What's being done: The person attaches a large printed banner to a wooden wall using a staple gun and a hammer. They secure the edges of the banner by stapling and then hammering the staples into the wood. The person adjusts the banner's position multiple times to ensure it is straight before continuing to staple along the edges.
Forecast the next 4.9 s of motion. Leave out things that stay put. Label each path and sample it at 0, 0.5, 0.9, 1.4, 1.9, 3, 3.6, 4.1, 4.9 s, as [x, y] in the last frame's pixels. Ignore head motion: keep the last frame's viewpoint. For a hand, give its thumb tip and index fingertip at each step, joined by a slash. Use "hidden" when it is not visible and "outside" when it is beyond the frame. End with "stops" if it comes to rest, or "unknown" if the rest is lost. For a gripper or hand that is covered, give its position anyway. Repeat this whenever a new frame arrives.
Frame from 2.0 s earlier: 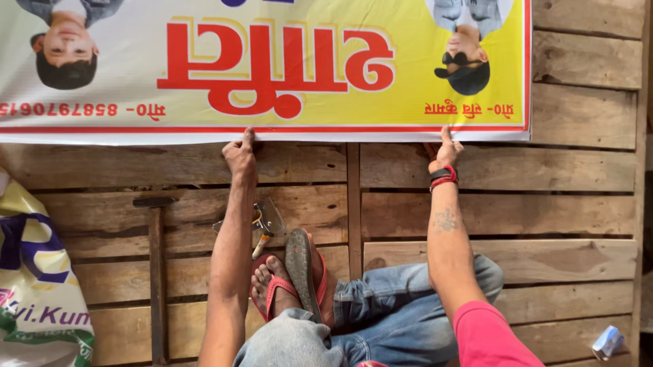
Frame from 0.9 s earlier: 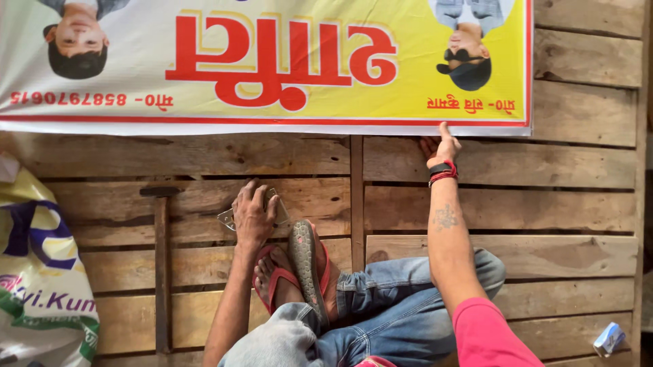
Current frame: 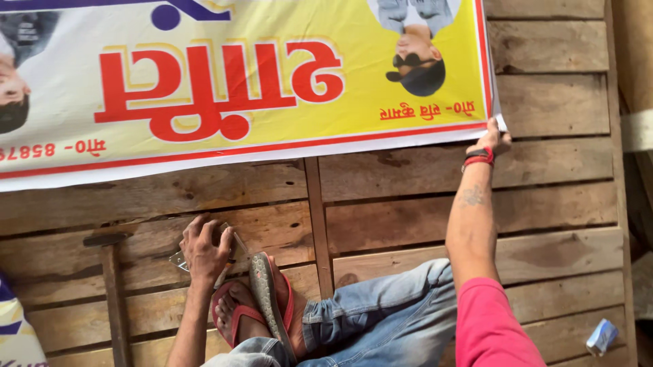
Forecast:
large yellow and white printed banner: [240, 76] [228, 86] [210, 104] [261, 126] [282, 135] [217, 106] [218, 97] [219, 99] [277, 119]
metal staple gun: [219, 255] [216, 246] [216, 246] [216, 246] [216, 246] [216, 246] [216, 246] [216, 246] [252, 234]
left hand: [227, 229]/[215, 220] [189, 181]/[194, 181] [171, 192]/[175, 194] [180, 198]/[187, 191] [179, 193]/[188, 186] [222, 243]/[184, 224] [233, 247]/[194, 227] [231, 262]/[197, 229] [242, 248]/[236, 242]
right hand: [498, 110]/[501, 114] [491, 148]/[495, 149] [471, 195]/[471, 195] [473, 184]/[468, 182] [471, 187]/[453, 203] [466, 184]/[455, 190] [463, 183]/[451, 184] [462, 189]/[452, 188] [456, 194]/[451, 193]

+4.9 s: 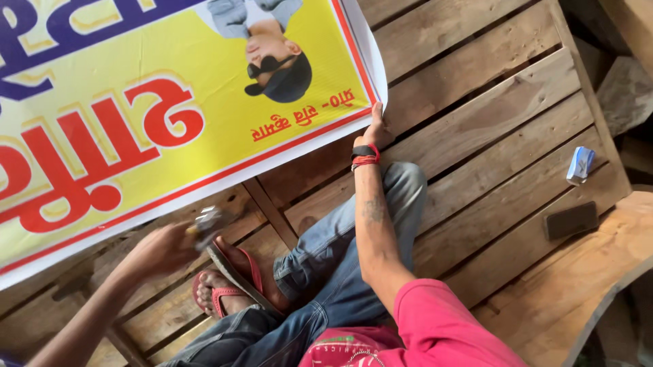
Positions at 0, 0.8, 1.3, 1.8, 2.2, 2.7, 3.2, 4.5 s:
large yellow and white printed banner: [163, 107] [174, 90] [171, 82] [174, 88] [172, 84] [175, 82] [169, 84] [121, 100]
metal staple gun: [204, 226] [352, 110] [350, 108] [347, 109] [348, 106] [346, 113] [338, 126] [162, 257]
wooden-handled hammer: [110, 331] [110, 331] [110, 331] hidden hidden hidden hidden [83, 315]
left hand: [198, 243]/[194, 240] [334, 125]/[337, 120] [327, 120]/[330, 117] [327, 125]/[329, 117] [329, 120]/[329, 115] [340, 124]/[328, 122] [336, 137]/[317, 134] [105, 320]/[75, 332]
right hand: [382, 94]/[380, 96] [380, 96]/[374, 97] [377, 98]/[377, 100] [376, 100]/[374, 101] [374, 99]/[373, 102] [372, 103]/[371, 105] [372, 98]/[371, 101] [379, 94]/[379, 98]

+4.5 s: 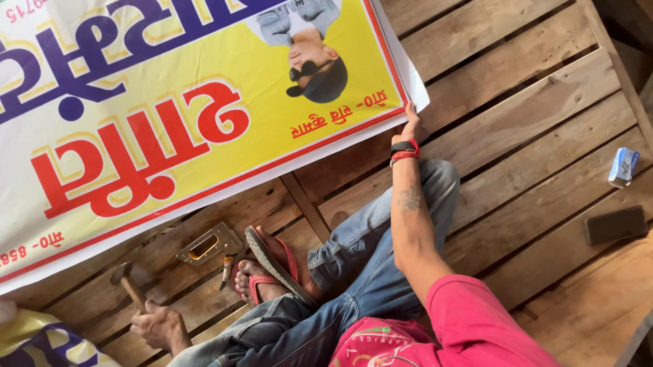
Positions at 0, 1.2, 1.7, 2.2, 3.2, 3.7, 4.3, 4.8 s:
large yellow and white printed banner: [179, 102] [208, 86] [203, 88] [194, 86] [168, 120] [162, 118] [186, 115] [175, 148]
wooden-handled hammer: [137, 296] [381, 125] [373, 130] [342, 136] [178, 322] [178, 329] stops
left hand: [153, 303]/[128, 312] [343, 172]/[348, 150] [340, 173]/[350, 148] [314, 179]/[319, 156] [210, 299]/[192, 296] [199, 257]/[185, 258] [216, 234]/[204, 223] [235, 269]/[213, 240]
right hand: [413, 94]/[412, 99] [412, 98]/[410, 102] [411, 97]/[411, 99] [414, 97]/[413, 99] [410, 67]/[416, 86] [408, 69]/[414, 79] [300, 140]/[308, 142] [284, 152]/[303, 165]

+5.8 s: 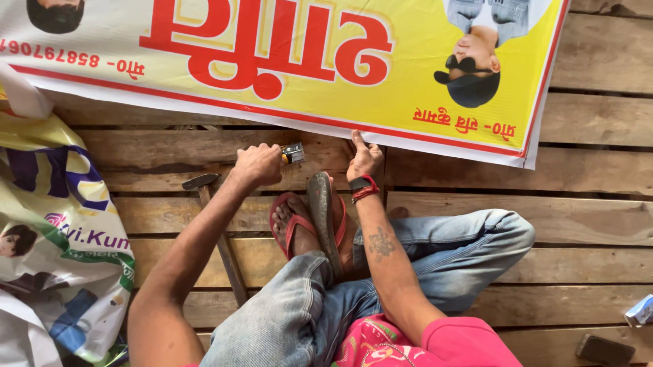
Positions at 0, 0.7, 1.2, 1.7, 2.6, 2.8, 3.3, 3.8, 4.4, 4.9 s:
large yellow and white printed banner: [291, 56] [293, 55] [296, 60] [291, 62] [307, 60] [308, 59] [312, 68] [311, 75] [318, 78] [321, 72]
metal staple gun: [285, 155] [321, 137] [317, 138] [319, 139] [366, 152] [369, 147] [374, 154] [374, 159] [404, 157] [420, 159]
left hand: [276, 168]/[272, 160] [321, 155]/[312, 155] [315, 156]/[306, 153] [320, 153]/[312, 153] [363, 171]/[352, 162] [368, 165]/[356, 157] [379, 173]/[361, 167] [375, 175]/[366, 173] [402, 183]/[394, 167] [419, 184]/[407, 169]
right hand: [357, 125]/[363, 137] [354, 122]/[365, 147] [348, 124]/[351, 146] [347, 124]/[353, 149] [384, 143]/[379, 150] [380, 142]/[377, 151] [382, 148]/[375, 154] [376, 148]/[381, 173] [415, 152]/[411, 159] [425, 159]/[419, 164]

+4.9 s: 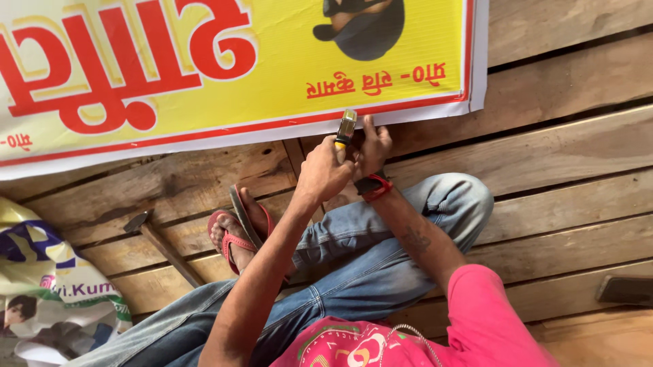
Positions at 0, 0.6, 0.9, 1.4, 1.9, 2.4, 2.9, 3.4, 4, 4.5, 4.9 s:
metal staple gun: [345, 133] [354, 132] [351, 134] [347, 133] [342, 137] [341, 135] [343, 132] [342, 138] [351, 130] [348, 135] [335, 150]
left hand: [349, 163]/[339, 144] [356, 162]/[346, 147] [356, 159]/[343, 152] [355, 165]/[343, 150] [355, 169]/[342, 157] [353, 160]/[337, 153] [349, 158]/[336, 146] [351, 172]/[343, 161] [354, 159]/[335, 151] [344, 158]/[337, 150] [332, 178]/[323, 166]
right hand: [371, 118]/[368, 124] [368, 118]/[367, 134] [367, 117]/[367, 134] [366, 117]/[363, 129] [364, 117]/[362, 124] [364, 116]/[363, 125] [364, 119]/[361, 129] [362, 118]/[360, 127] [365, 119]/[360, 133] [361, 120]/[357, 137] [378, 114]/[375, 120]

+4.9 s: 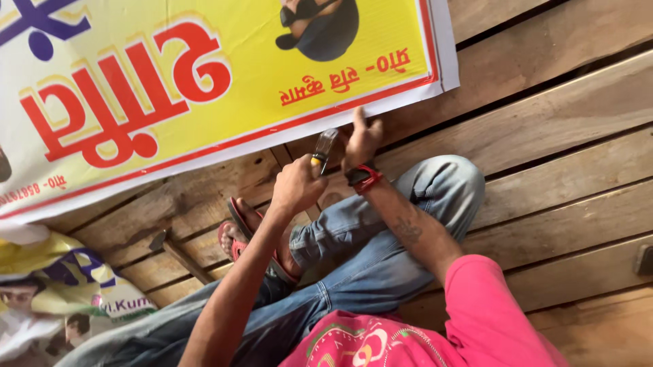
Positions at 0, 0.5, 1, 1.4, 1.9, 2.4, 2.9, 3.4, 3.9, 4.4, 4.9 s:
large yellow and white printed banner: [194, 82] [195, 70] [198, 69] [196, 70] [195, 66] [184, 70] [189, 66] [182, 62] [184, 61] stops
metal staple gun: [322, 151] [367, 111] [369, 111] [369, 108] [365, 111] [321, 152] [349, 131] [341, 139] [356, 118] [369, 105] [366, 110]
left hand: [322, 178]/[313, 168] [367, 141]/[353, 131] [376, 139]/[354, 136] [373, 138]/[352, 130] [358, 141]/[350, 142] [315, 162]/[308, 164] [356, 161]/[353, 136] [350, 161]/[340, 158] [357, 146]/[354, 140] [361, 135]/[356, 137] [363, 136]/[353, 129]
right hand: [363, 110]/[362, 115] [388, 96]/[381, 114] [388, 95]/[381, 113] [387, 94]/[379, 110] [382, 96]/[375, 109] [396, 89]/[391, 97] [393, 94]/[389, 103] [391, 89]/[386, 100] [390, 86]/[383, 99] [387, 92]/[380, 104] [388, 91]/[383, 107]

